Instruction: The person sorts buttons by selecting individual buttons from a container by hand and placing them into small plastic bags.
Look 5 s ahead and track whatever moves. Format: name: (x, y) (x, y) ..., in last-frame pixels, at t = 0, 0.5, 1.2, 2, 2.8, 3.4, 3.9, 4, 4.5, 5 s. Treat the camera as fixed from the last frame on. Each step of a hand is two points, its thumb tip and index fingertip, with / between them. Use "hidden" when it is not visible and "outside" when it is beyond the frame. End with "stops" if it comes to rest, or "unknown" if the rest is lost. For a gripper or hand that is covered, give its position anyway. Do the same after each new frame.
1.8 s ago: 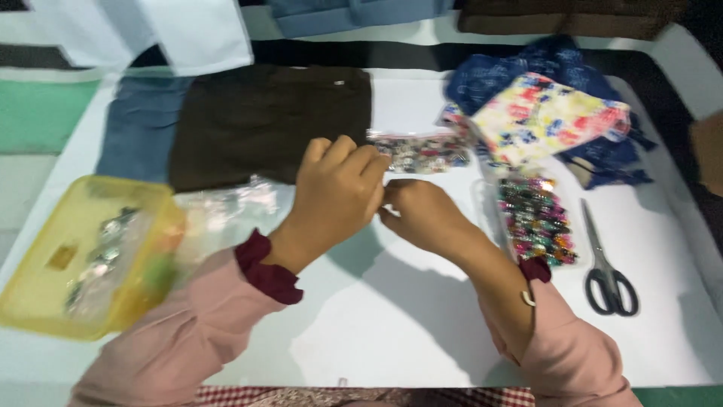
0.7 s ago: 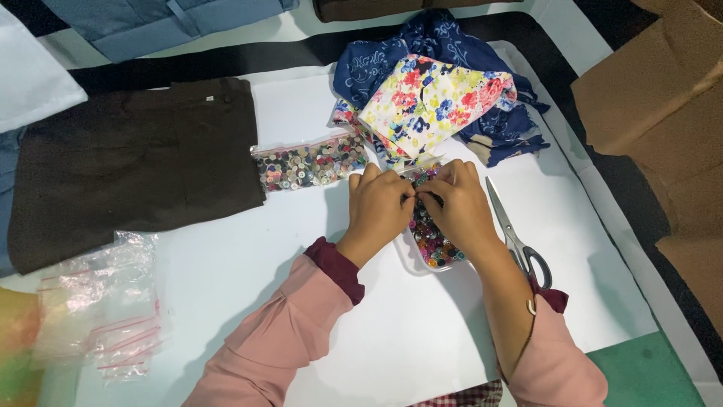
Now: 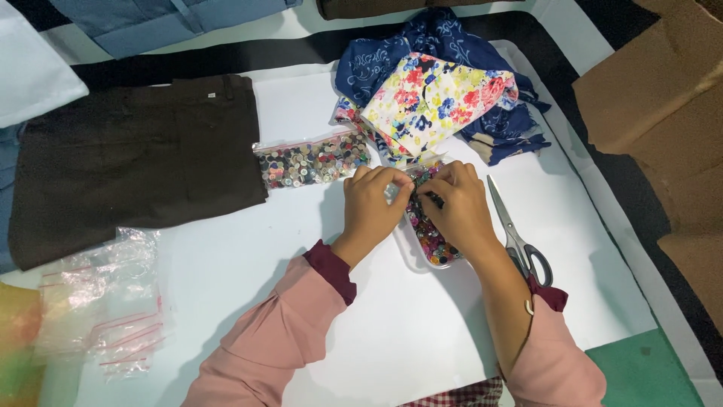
dark round button: (411, 184) (347, 208) (301, 223) (297, 228) stops
left hand: (407, 186)/(406, 185) (343, 213)/(341, 207) (293, 225)/(298, 221) (371, 210)/(374, 205) (404, 187)/(404, 185) (406, 187)/(405, 183) (406, 187)/(407, 184) (406, 185)/(407, 183) (410, 190)/(408, 183) (307, 207)/(295, 207)
right hand: (425, 198)/(422, 192) (429, 187)/(425, 182) (316, 223)/(308, 219) (440, 193)/(435, 184) (436, 181)/(431, 175) (429, 187)/(426, 182) (422, 185)/(424, 180) (422, 187)/(424, 181) (427, 184)/(426, 181) (376, 195)/(367, 193)

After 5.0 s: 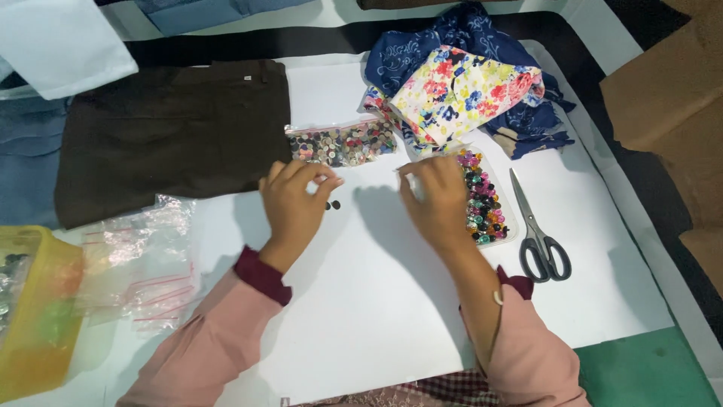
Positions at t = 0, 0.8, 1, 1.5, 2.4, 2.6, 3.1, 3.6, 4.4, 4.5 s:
dark round button: (340, 181) (327, 206) (329, 204) (329, 204) (329, 204) (329, 204) (329, 204) (329, 204) hidden hidden
dark round button: hidden hidden hidden hidden hidden hidden (463, 170) (435, 169) (368, 182) (346, 186)
left hand: (340, 184)/(330, 181) (318, 212)/(321, 206) (322, 214)/(323, 203) (379, 207)/(384, 197) (442, 188)/(448, 177) (440, 180)/(446, 175) (464, 180)/(463, 166) (434, 177)/(434, 172) (363, 185)/(368, 178) (339, 191)/(345, 183)
right hand: (406, 176)/(400, 172) (343, 206)/(342, 205) (345, 206)/(343, 204) (489, 165)/(485, 161) (478, 177)/(476, 167) (476, 177)/(475, 169) (472, 167)/(473, 161) (453, 186)/(452, 181) (450, 185)/(450, 181) (449, 177)/(450, 174)

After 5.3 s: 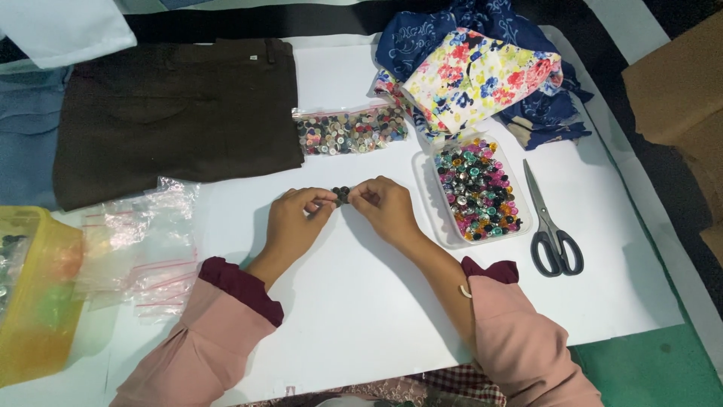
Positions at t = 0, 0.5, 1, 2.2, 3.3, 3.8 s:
left hand: (329, 206)/(333, 200) (327, 202)/(326, 187) (406, 191)/(413, 175) (465, 186)/(467, 179) (471, 183)/(475, 163) (476, 169)/(481, 153)
right hand: (354, 198)/(353, 197) (361, 196)/(358, 193) (501, 173)/(501, 152) (499, 184)/(494, 159) (492, 176)/(491, 171) (502, 160)/(505, 160)

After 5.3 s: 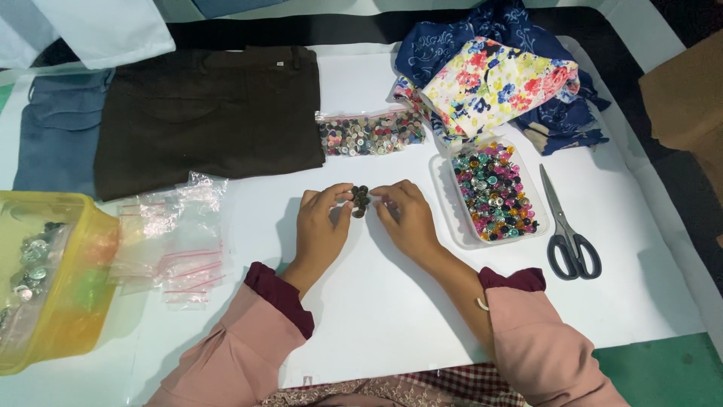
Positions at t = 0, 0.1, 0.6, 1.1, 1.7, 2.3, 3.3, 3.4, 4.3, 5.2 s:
small clear zip bag: hidden hidden hidden hidden (174, 273) (185, 269) (248, 236) (270, 235) (322, 197) (321, 196)
left hand: (348, 204)/(351, 187) (348, 203)/(354, 188) (344, 203)/(349, 184) (281, 212)/(278, 187) (170, 273)/(154, 253) (177, 272)/(169, 255) (228, 271)/(203, 240) (267, 254)/(223, 208) (318, 193)/(315, 195) (337, 199)/(321, 170)
right hand: (378, 203)/(373, 195) (380, 204)/(371, 195) (381, 203)/(368, 192) (354, 208)/(342, 170) (208, 263)/(181, 239) (212, 246)/(183, 224) (261, 223)/(240, 191) (282, 223)/(257, 187) (328, 191)/(325, 186) (360, 175)/(348, 161)

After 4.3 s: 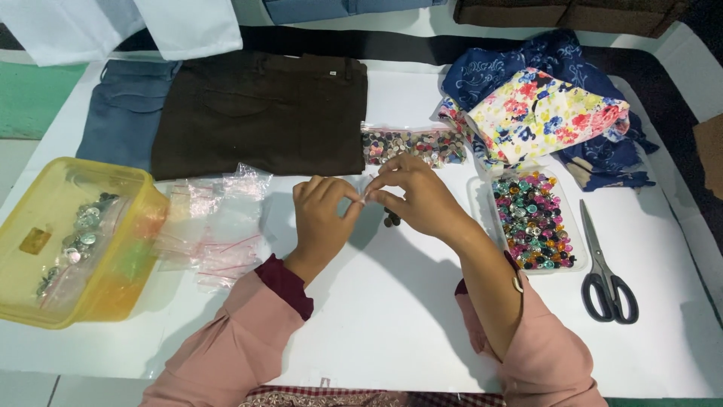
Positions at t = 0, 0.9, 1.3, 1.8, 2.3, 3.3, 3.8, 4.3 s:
left hand: (358, 198)/(356, 199) (376, 205)/(367, 175) stops
right hand: (370, 195)/(368, 191) (401, 185)/(391, 170) (400, 202)/(385, 193) (402, 205)/(396, 199) (388, 186)/(386, 171) (387, 200)/(389, 192) (392, 203)/(388, 196) (395, 204)/(389, 196)

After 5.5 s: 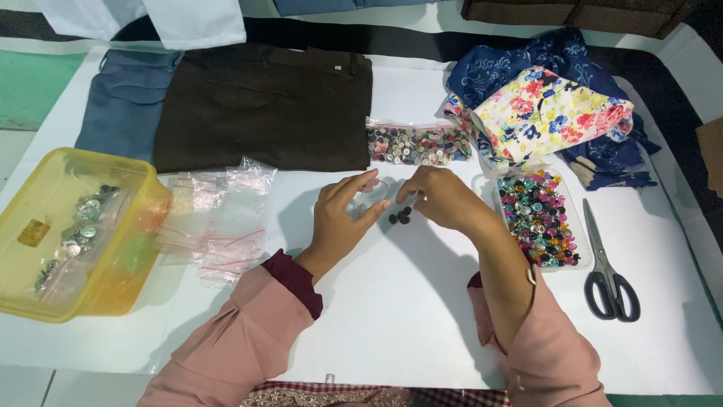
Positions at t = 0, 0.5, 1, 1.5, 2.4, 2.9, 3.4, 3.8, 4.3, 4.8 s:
small clear zip bag: (371, 196) (372, 196) (371, 198) (371, 197) (371, 197) (368, 200) (364, 210) (302, 246) (77, 252) (18, 270)
left hand: (387, 204)/(377, 172) (387, 203)/(377, 171) (388, 203)/(378, 174) (387, 204)/(379, 172) (387, 203)/(369, 162) (387, 208)/(372, 162) (369, 215)/(359, 179) (316, 261)/(312, 252) (98, 268)/(82, 263) outside/(10, 264)
right hand: (418, 201)/(400, 196) (408, 215)/(398, 210) (387, 188)/(382, 178) (406, 183)/(397, 177) (400, 204)/(399, 193) (374, 189)/(376, 181) (371, 199)/(368, 189) (295, 234)/(284, 196) (88, 233)/(80, 218) (70, 278)/(61, 287)

